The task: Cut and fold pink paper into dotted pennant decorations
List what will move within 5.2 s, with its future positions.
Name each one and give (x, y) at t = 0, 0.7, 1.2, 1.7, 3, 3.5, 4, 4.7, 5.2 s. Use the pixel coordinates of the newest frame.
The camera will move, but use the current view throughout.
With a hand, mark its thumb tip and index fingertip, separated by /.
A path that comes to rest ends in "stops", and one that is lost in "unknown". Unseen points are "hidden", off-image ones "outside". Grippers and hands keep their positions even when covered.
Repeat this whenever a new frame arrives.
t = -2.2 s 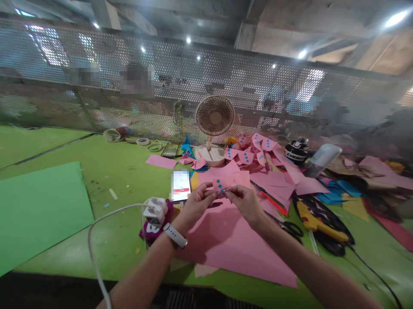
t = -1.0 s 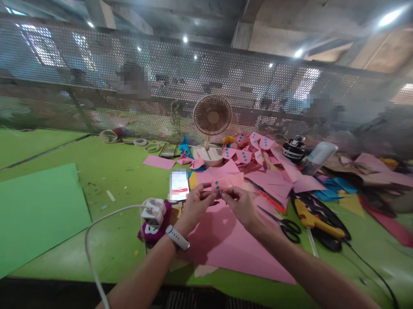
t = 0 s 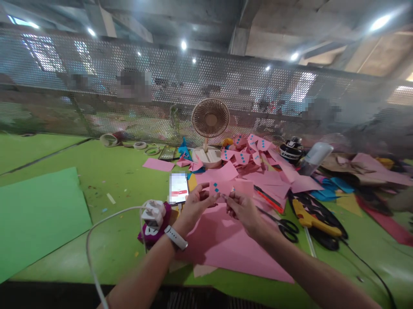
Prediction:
pink paper piece with blue diamonds: (225, 190) (226, 192) (226, 194) (231, 201) (229, 200) (228, 200) (225, 202) (225, 204) (226, 201)
left hand: (218, 195)/(213, 185) (219, 196)/(214, 186) (218, 197)/(213, 184) (222, 201)/(218, 187) (208, 192)/(203, 180) (209, 190)/(205, 178) (208, 190)/(206, 180) (212, 197)/(214, 185) (212, 198)/(215, 187)
right hand: (223, 195)/(227, 204) (223, 199)/(226, 208) (247, 196)/(246, 200) (247, 194)/(244, 194) (245, 205)/(242, 199) (245, 204)/(240, 197) (241, 204)/(236, 196) (245, 197)/(242, 196) (246, 194)/(243, 195)

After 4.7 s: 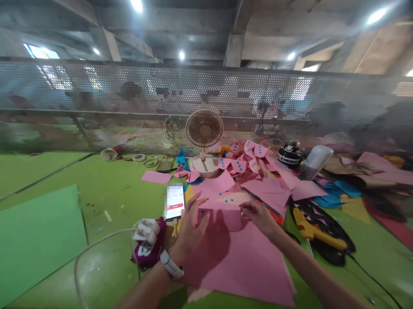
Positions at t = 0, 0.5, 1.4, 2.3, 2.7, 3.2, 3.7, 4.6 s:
small blue paper diamond: (232, 201) (232, 201) (232, 200) hidden hidden (220, 215) (222, 218) (221, 220)
left hand: (206, 212)/(208, 200) (207, 213)/(209, 201) (209, 217)/(211, 202) (212, 216)/(214, 203) (225, 223)/(227, 221) (221, 221)/(223, 221) (222, 222)/(224, 222) (222, 221)/(223, 226)
right hand: (242, 209)/(239, 208) (243, 206)/(241, 207) (234, 201)/(233, 200) (235, 195)/(235, 197) (225, 215)/(226, 218) (222, 216)/(223, 217) (224, 219)/(223, 218) (307, 224)/(304, 221)

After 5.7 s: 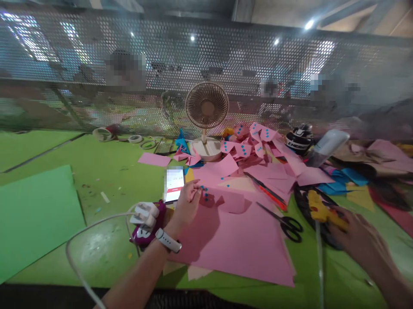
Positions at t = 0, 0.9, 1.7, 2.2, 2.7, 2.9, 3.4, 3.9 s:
pink paper piece with blue diamonds: (224, 200) (224, 200) (224, 200) (233, 195) stops
yellow hot glue gun: (323, 212) (273, 199) (264, 198) (269, 198) (265, 197) stops
small blue paper diamond: (206, 190) (228, 210) (230, 207) (224, 187) stops
left hand: (203, 190)/(204, 188) (232, 212)/(227, 215) (229, 210)/(231, 211) (223, 188)/(225, 190) stops
right hand: (332, 222)/(333, 207) (261, 209)/(258, 205) (252, 211)/(258, 219) stops

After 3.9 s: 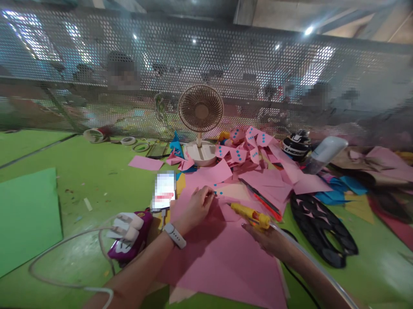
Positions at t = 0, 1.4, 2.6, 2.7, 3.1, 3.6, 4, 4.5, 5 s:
yellow hot glue gun: (254, 216) (254, 217) (256, 216) (263, 215) (312, 217) (319, 220) (329, 232) stops
small blue paper diamond: (215, 194) (215, 194) (215, 194) (215, 194) (213, 192) (218, 194) (226, 205) (229, 205) (232, 204)
left hand: (213, 195)/(214, 200) (215, 196)/(214, 202) (213, 196)/(214, 200) (213, 196)/(214, 200) (211, 194)/(213, 196) (216, 197)/(218, 196) (224, 207)/(226, 209) (221, 210)/(224, 212) (221, 215)/(217, 219)
right hand: (244, 225)/(251, 231) (244, 224)/(244, 226) (246, 223)/(249, 228) (250, 222)/(255, 229) (309, 226)/(313, 220) (320, 224)/(317, 217) (236, 206)/(232, 207) (231, 209)/(229, 210) (236, 205)/(235, 208)

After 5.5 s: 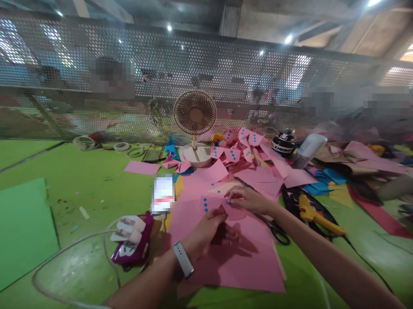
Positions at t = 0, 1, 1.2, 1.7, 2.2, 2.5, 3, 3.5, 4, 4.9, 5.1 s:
pink paper piece with blue diamonds: (221, 207) (223, 206) (223, 206) (223, 207) (220, 207) (219, 206) (219, 205) (219, 204) (216, 204) (214, 195) (216, 194)
small blue paper diamond: (228, 203) (238, 209) (238, 211) (237, 211) (235, 211) (234, 211) (232, 211) (233, 211) (229, 207) (226, 196) (227, 197)
left hand: (230, 215)/(228, 216) (237, 216)/(234, 228) (238, 216)/(235, 226) (239, 217)/(237, 227) (237, 215)/(236, 224) (235, 215)/(235, 224) (235, 214)/(235, 225) (234, 213)/(234, 225) (231, 211)/(230, 222) (220, 203)/(221, 199) (226, 206)/(227, 211)
right hand: (229, 203)/(228, 204) (242, 208)/(243, 212) (240, 211)/(242, 213) (239, 210)/(239, 213) (238, 211)/(236, 212) (238, 210)/(236, 212) (237, 211)/(236, 214) (239, 205)/(239, 207) (233, 201)/(237, 212) (234, 197)/(233, 201) (235, 196)/(235, 200)

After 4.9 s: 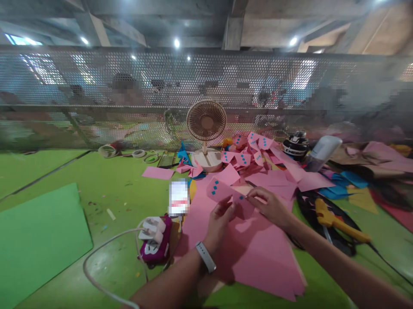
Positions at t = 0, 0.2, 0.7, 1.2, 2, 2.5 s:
pink paper piece with blue diamonds: (228, 197) (230, 196) (229, 197) (228, 197) (220, 192) (221, 192)
yellow hot glue gun: (334, 221) (334, 221) (329, 210) (310, 204) (274, 191) (267, 208)
small blue paper diamond: (241, 197) (242, 198) (238, 193) (237, 194) (228, 190) (229, 190)
left hand: (236, 204)/(235, 201) (241, 207)/(242, 212) (241, 206)/(238, 203) (239, 206)/(239, 206) (234, 200)/(231, 203) (233, 200)/(229, 207)
right hand: (248, 198)/(248, 202) (249, 197)/(249, 202) (330, 206)/(322, 198) unknown

